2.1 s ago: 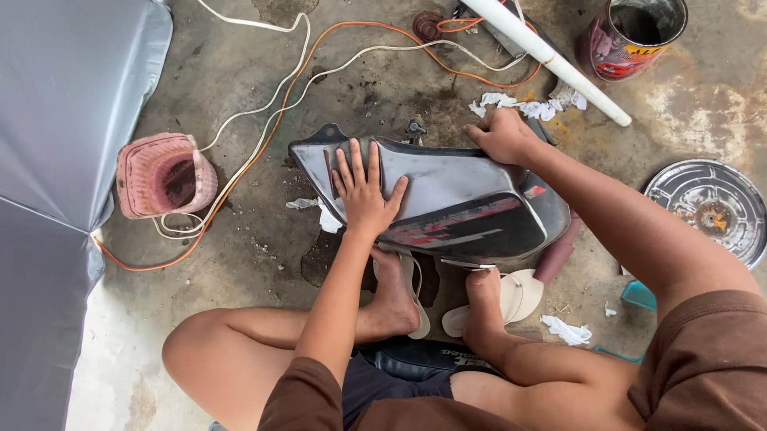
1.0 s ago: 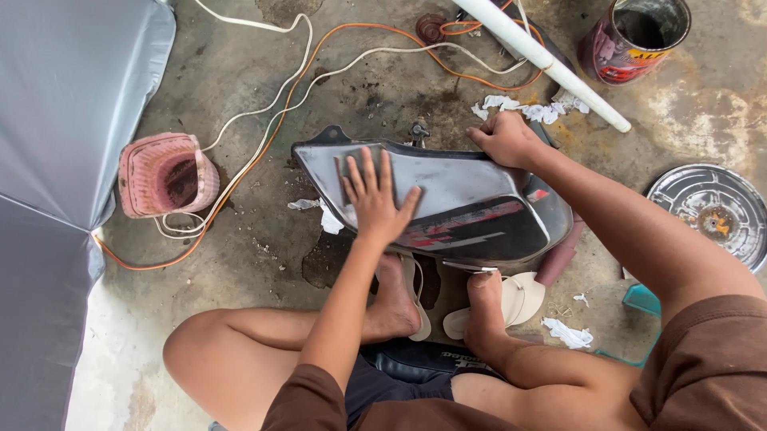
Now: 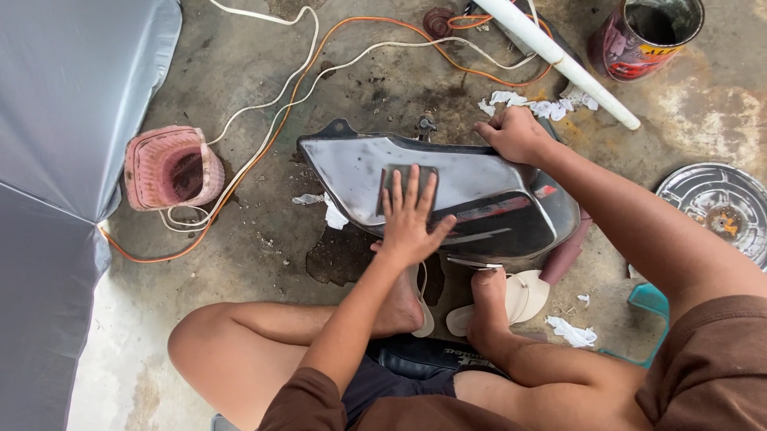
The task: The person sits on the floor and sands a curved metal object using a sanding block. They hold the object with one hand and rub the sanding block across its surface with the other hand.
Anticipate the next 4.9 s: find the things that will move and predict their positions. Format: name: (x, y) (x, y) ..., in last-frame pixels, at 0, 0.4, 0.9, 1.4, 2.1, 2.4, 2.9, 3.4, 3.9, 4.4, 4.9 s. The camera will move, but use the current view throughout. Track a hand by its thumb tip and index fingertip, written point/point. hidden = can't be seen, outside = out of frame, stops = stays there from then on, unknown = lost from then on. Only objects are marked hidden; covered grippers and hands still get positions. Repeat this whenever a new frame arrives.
dark sandpaper block: (407, 190) (369, 174) (355, 171) (401, 194) (361, 176) (383, 198) (369, 178) (366, 164) (355, 170) (343, 169) (360, 167)
left hand: (455, 220)/(433, 174) (422, 188)/(388, 149) (402, 180)/(374, 143) (447, 227)/(425, 179) (410, 186)/(376, 149) (444, 221)/(398, 176) (430, 191)/(382, 150) (423, 166)/(377, 133) (408, 170)/(365, 137) (391, 172)/(349, 140) (411, 175)/(372, 138)

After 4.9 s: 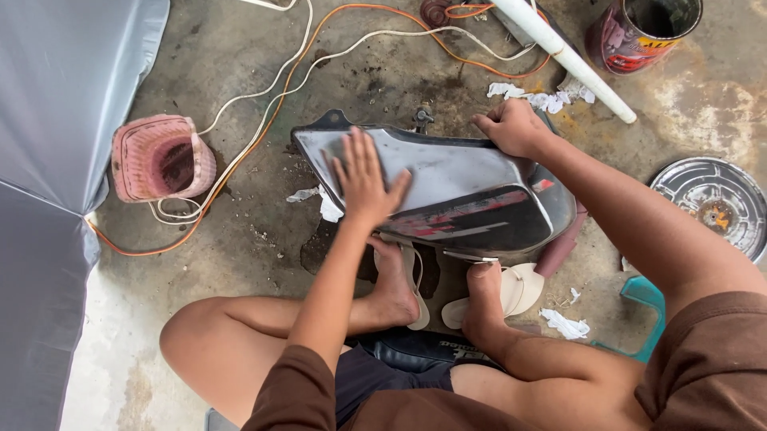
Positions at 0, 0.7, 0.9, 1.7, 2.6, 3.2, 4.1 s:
dark sandpaper block: (355, 160) (336, 159) (396, 179) (321, 165) (390, 201) (394, 201) (370, 181)
grey and black motorcycle fuel tank: (447, 190) (448, 190) (443, 190) (436, 190) (443, 194) (428, 194) (441, 188)
left hand: (407, 169)/(367, 130) (393, 170)/(352, 131) (454, 218)/(425, 158) (372, 183)/(340, 141) (443, 231)/(417, 179) (446, 239)/(427, 182) (428, 200)/(390, 152)
right hand: (477, 119)/(494, 141) (482, 118)/(495, 139) (479, 119)/(493, 140) (470, 112)/(495, 136) (464, 122)/(484, 148) (457, 129)/(480, 152) (476, 113)/(494, 140)

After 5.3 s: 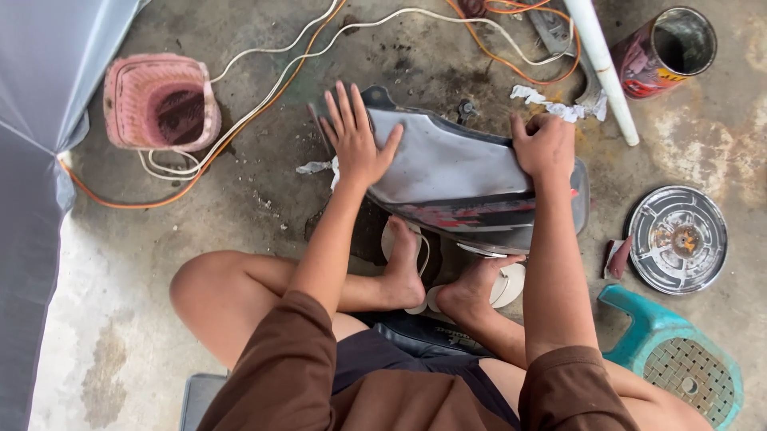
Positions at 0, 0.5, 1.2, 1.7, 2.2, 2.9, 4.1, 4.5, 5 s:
dark sandpaper block: (344, 122) (342, 118) (339, 113) (347, 126) (381, 180) (375, 184) (380, 184) (364, 166) (358, 147)
grey and black motorcycle fuel tank: (460, 178) (468, 179) (481, 177) (476, 172) (466, 173) (471, 175) (474, 186) (546, 213) (546, 213)
left hand: (402, 126)/(353, 88) (396, 117)/(350, 79) (391, 112)/(347, 77) (406, 132)/(359, 92) (436, 200)/(400, 157) (427, 199)/(396, 160) (423, 204)/(403, 163) (411, 185)/(383, 146) (408, 171)/(374, 128)
right hand: (517, 118)/(529, 141) (518, 122)/(527, 147) (517, 120)/(527, 147) (512, 119)/(524, 145) (508, 121)/(522, 146) (510, 121)/(522, 148) (507, 125)/(520, 152) (516, 126)/(531, 142) outside/(529, 421)

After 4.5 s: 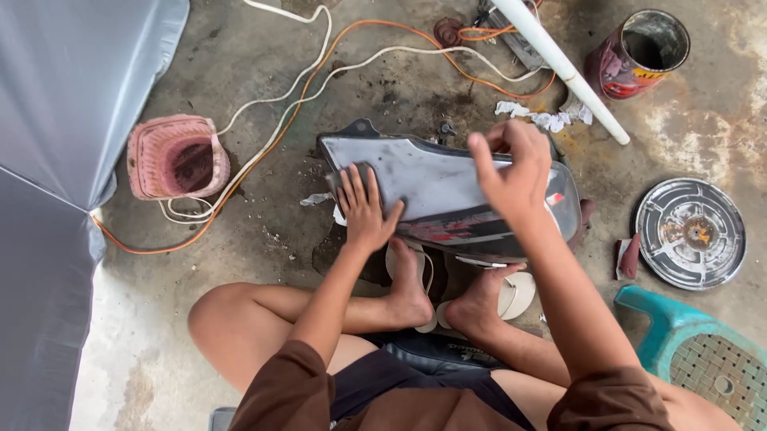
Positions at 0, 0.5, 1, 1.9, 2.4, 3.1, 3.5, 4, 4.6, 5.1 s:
dark sandpaper block: (355, 189) (348, 173) (329, 170) (393, 184) (401, 191) (374, 185) (364, 171) (350, 162) (387, 180) (388, 176)
left hand: (401, 202)/(371, 169) (397, 189)/(360, 154) (372, 175)/(335, 147) (438, 209)/(418, 165) (449, 222)/(426, 174) (424, 207)/(394, 168) (415, 182)/(379, 147) (401, 172)/(365, 138) (433, 210)/(410, 163) (433, 203)/(413, 158)
right hand: (470, 136)/(489, 148) (497, 413)/(454, 387) (481, 373)/(458, 341) (472, 135)/(492, 147) (473, 135)/(496, 142) (468, 144)/(485, 155) (473, 137)/(487, 152) stops

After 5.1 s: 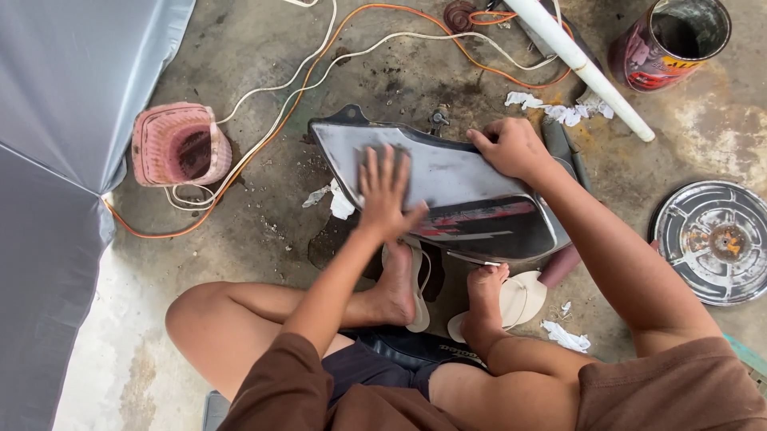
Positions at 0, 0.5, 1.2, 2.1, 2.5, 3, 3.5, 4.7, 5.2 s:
dark sandpaper block: (382, 172) (351, 157) (376, 192) (353, 130) (360, 171) (373, 184) (366, 185) (355, 173) (317, 147)
left hand: (429, 201)/(408, 154) (399, 171)/(368, 133) (428, 219)/(395, 173) (403, 148)/(378, 105) (409, 194)/(385, 152) (423, 209)/(397, 167) (416, 201)/(386, 163) (406, 186)/(372, 148) (363, 146)/(324, 118)

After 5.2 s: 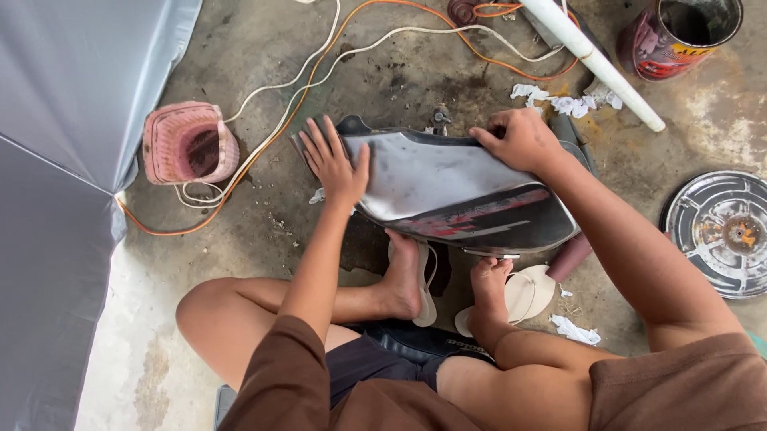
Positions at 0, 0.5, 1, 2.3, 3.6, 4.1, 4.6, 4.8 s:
dark sandpaper block: (321, 147) (337, 159) (370, 203) (373, 210) (387, 181) (368, 151) (339, 142) (345, 155)
left hand: (367, 144)/(328, 117) (391, 167)/(347, 135) (417, 221)/(380, 185) (420, 225)/(380, 193) (443, 206)/(406, 160) (422, 168)/(379, 128) (388, 149)/(356, 113) (399, 149)/(354, 124)

